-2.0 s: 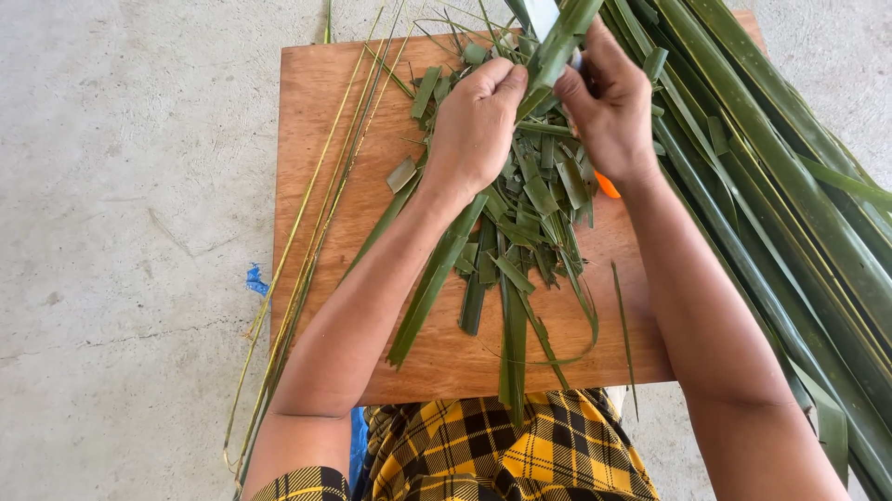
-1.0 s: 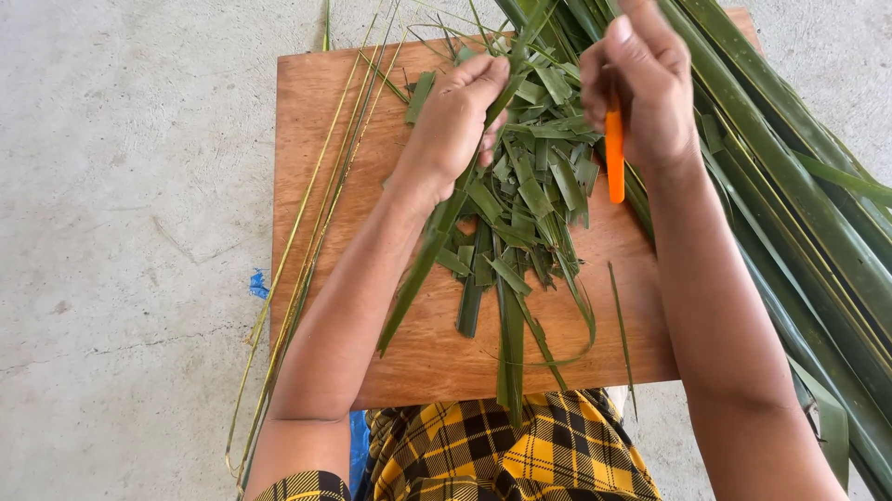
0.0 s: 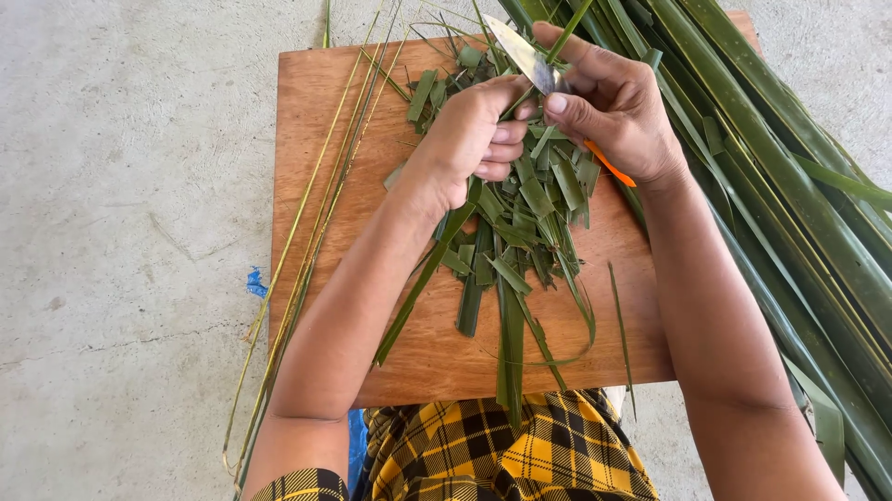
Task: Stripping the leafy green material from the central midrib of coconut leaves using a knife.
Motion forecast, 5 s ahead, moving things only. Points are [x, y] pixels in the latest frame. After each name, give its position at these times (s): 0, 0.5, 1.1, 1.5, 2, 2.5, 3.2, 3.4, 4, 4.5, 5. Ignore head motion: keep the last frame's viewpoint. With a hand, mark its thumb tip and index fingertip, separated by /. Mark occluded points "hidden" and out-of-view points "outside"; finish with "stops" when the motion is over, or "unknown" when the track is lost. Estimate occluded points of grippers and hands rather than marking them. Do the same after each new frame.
orange-handled knife: [563, 100] [556, 81] [552, 90] [625, 81] [588, 98] [572, 113] [613, 86] [642, 92] [562, 101] [619, 81] [578, 94]
long green coconut leaflet: [505, 122] [508, 115] [509, 120] [514, 131] [505, 123] [515, 129] [506, 126] [502, 125] [520, 126] [519, 138] [520, 136]
left hand: [519, 79]/[520, 116] [513, 72]/[524, 102] [515, 79]/[533, 91] [525, 91]/[529, 128] [517, 84]/[526, 103] [533, 93]/[547, 110] [523, 97]/[526, 126] [513, 96]/[517, 121] [529, 86]/[542, 81] [533, 94]/[543, 111] [531, 95]/[540, 110]
right hand: [547, 105]/[537, 38] [531, 97]/[545, 30] [528, 110]/[546, 27] [606, 44]/outside [577, 78]/[588, 8] [553, 119]/[558, 54] [595, 51]/[603, 10] [635, 27]/[619, 52] [537, 111]/[551, 41] [590, 60]/[604, 10] [548, 99]/[585, 26]

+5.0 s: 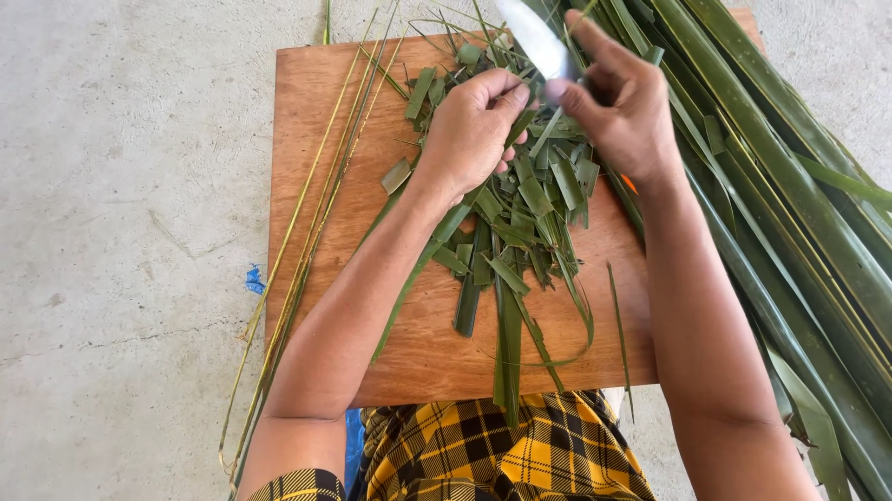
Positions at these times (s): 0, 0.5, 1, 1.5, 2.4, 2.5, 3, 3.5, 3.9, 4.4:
orange-handled knife: [573, 88] [618, 99] [638, 87] [585, 114] [590, 117] [582, 109] [585, 117] [561, 90] [561, 89] [553, 97]
long green coconut leaflet: [514, 131] [510, 125] [536, 135] [525, 103] [536, 102] [536, 99] [532, 102] [523, 104] [519, 104] [521, 111]
left hand: [525, 89]/[535, 105] [519, 78]/[528, 95] [549, 111]/[552, 116] [531, 64]/[539, 76] [538, 71]/[549, 92] [531, 75]/[547, 90] [531, 84]/[532, 112] [522, 77]/[547, 78] [516, 73]/[523, 89] [526, 82]/[540, 86]
right hand: [542, 93]/[580, 18] [610, 43]/outside [650, 28]/[607, 2] [597, 88]/[543, 65] [597, 92]/[548, 65] [587, 93]/[544, 62] [588, 106]/[553, 77] [547, 109]/[554, 48] [546, 105]/[565, 39] [534, 115]/[544, 50]

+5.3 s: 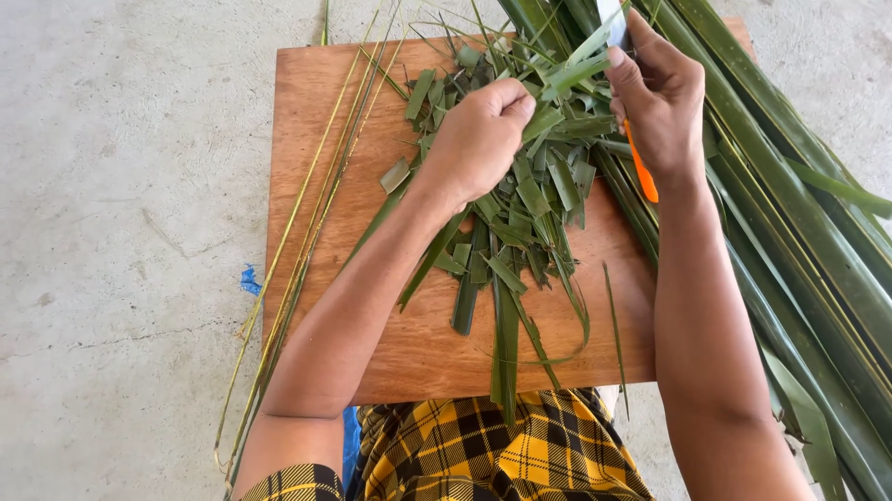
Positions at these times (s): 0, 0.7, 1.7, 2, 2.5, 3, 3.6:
orange-handled knife: [624, 90] [687, 82] [577, 119] [568, 112] [566, 112] [574, 85] [606, 70]
long green coconut leaflet: [532, 121] [475, 108] [529, 110] [522, 100] [529, 110] stops
left hand: [532, 101]/[531, 129] [470, 85]/[471, 114] [533, 69]/[556, 91] [524, 62]/[522, 110] [529, 69]/[563, 86] [529, 71]/[528, 109] [527, 87]/[545, 100]
right hand: [607, 55]/[630, 9] [706, 8]/outside [581, 102]/[550, 59] [566, 113]/[569, 67] [556, 116]/[546, 56] [553, 99]/[576, 29] [587, 73]/[608, 19]

